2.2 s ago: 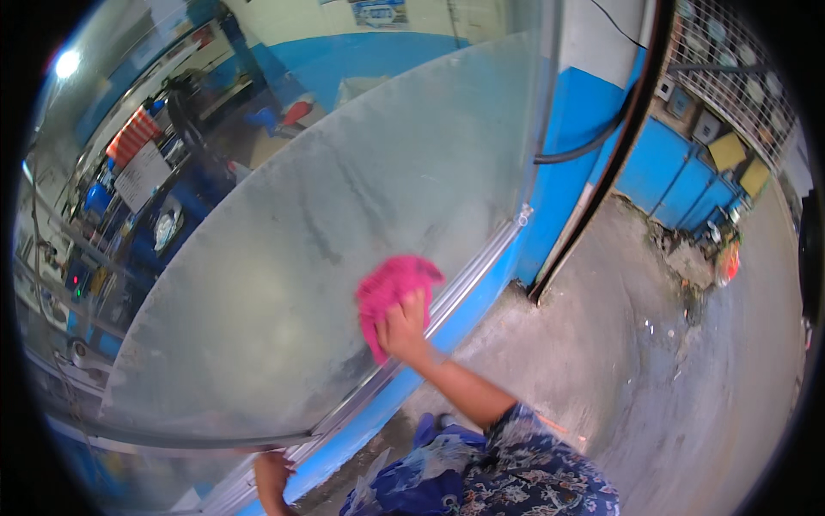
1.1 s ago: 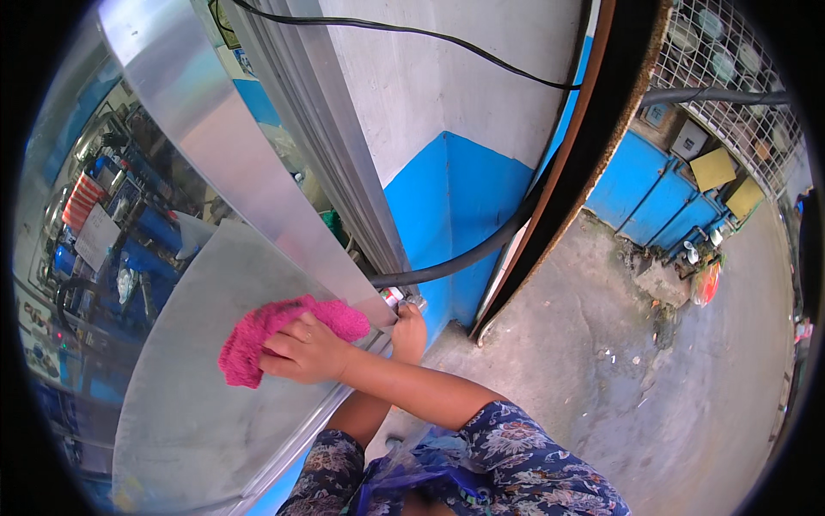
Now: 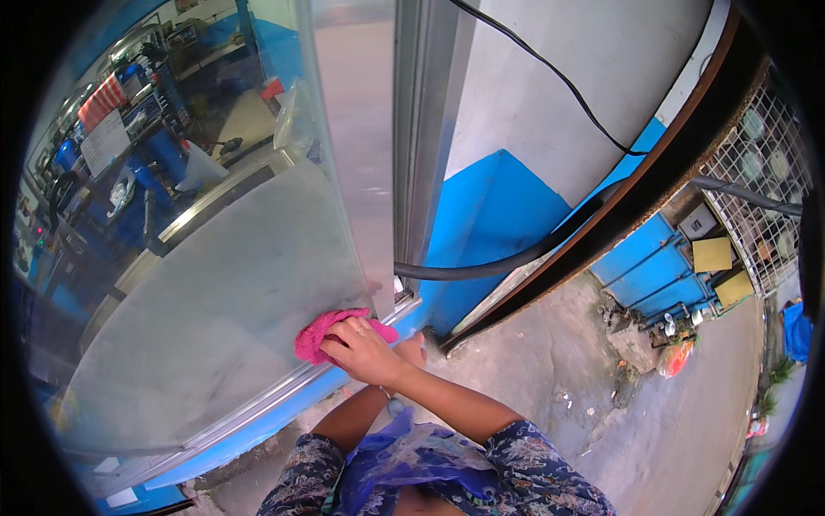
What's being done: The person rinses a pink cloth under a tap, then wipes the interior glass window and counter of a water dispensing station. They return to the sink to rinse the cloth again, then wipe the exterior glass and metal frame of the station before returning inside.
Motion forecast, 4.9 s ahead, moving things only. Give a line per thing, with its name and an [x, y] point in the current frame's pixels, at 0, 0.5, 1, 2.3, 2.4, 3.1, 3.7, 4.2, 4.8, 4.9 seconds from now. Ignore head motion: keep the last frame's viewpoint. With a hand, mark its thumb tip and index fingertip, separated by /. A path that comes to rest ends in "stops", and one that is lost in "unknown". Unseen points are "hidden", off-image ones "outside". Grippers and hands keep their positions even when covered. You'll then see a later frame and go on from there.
pink cloth: [335, 334] [182, 138] [363, 339] [218, 367] [132, 273] [67, 390] [408, 321] [393, 303] [209, 481] [204, 478]
left hand: [420, 347]/[418, 335] [347, 412]/[344, 413] [312, 438]/[313, 438] [280, 447]/[281, 445] [277, 466]/[277, 465] [276, 465]/[277, 463] [302, 494]/[303, 492] [289, 488]/[290, 485] [289, 507]/[288, 505] [292, 510]/[292, 507]

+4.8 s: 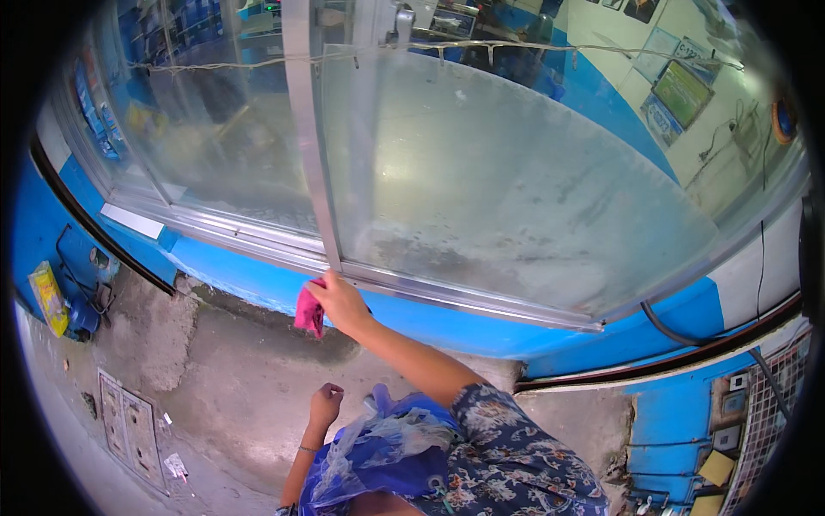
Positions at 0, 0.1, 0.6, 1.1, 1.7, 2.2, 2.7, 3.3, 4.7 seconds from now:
pink cloth: [311, 307] [308, 301] [529, 329] [570, 335] [319, 288] [327, 268] [229, 244] [149, 223] [126, 200]
left hand: [341, 394]/[339, 392] [340, 398]/[339, 396] [353, 391]/[353, 389] [365, 380]/[364, 381] [247, 380]/[249, 381] [207, 356]/[209, 358] [162, 338]/[165, 341] [111, 343]/[113, 345] [89, 281]/[90, 282]
right hand: [324, 298]/[319, 285] [325, 288]/[317, 272] [543, 333]/[545, 326] [570, 327]/[573, 324] [312, 292]/[314, 275] [327, 268]/[332, 252] [228, 247]/[225, 231] [152, 217]/[152, 205] [125, 192]/[127, 187]

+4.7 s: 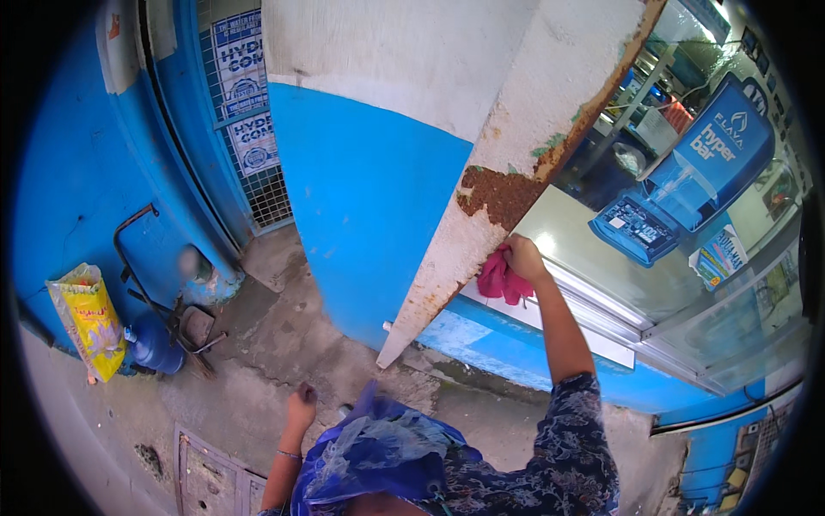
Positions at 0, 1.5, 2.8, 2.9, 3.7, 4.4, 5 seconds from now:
pink cloth: [503, 277] [295, 318] [308, 132] [316, 132] [400, 114] [467, 117] [538, 156]
blue wire mesh gate with sign: [247, 116] [247, 116] [291, 37] [293, 32] [332, 29] hidden hidden
left hand: [315, 392]/[313, 391] [277, 332]/[277, 332] [282, 136]/[280, 137] [290, 125]/[289, 125] [329, 78]/[327, 78] [436, 83]/[436, 83] [536, 121]/[537, 122]
right hand: [499, 261]/[494, 250] [312, 311]/[315, 302] [312, 138]/[311, 142] [319, 136]/[318, 139] [399, 116]/[401, 121] [468, 126]/[467, 128] [537, 169]/[536, 170]

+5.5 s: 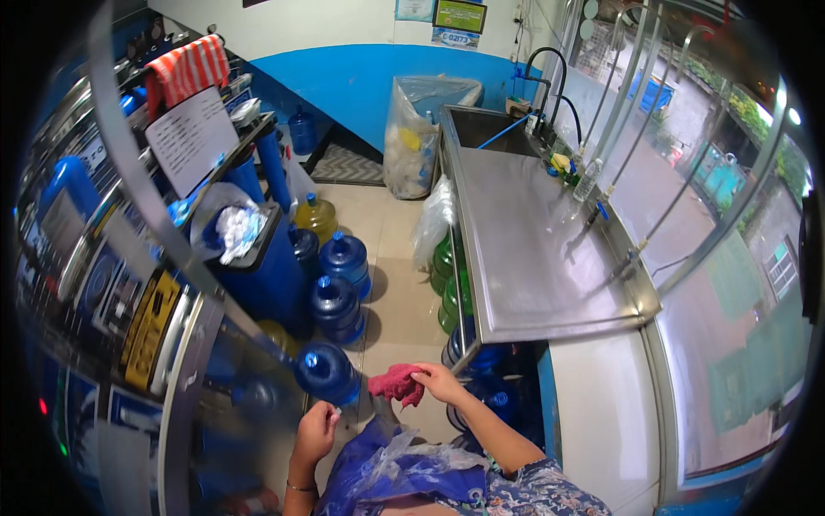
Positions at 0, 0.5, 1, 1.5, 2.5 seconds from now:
pink cloth: [397, 383] [475, 183] [486, 172] [491, 144] [498, 132]
left hand: [338, 416]/[333, 415] [395, 234]/[393, 232] [391, 160]/[388, 160] [420, 116]/[419, 115] [468, 124]/[465, 126]
right hand: [411, 376]/[405, 371] [507, 201]/[504, 197] [472, 181]/[488, 174] [494, 155]/[498, 154] [536, 76]/[541, 77]

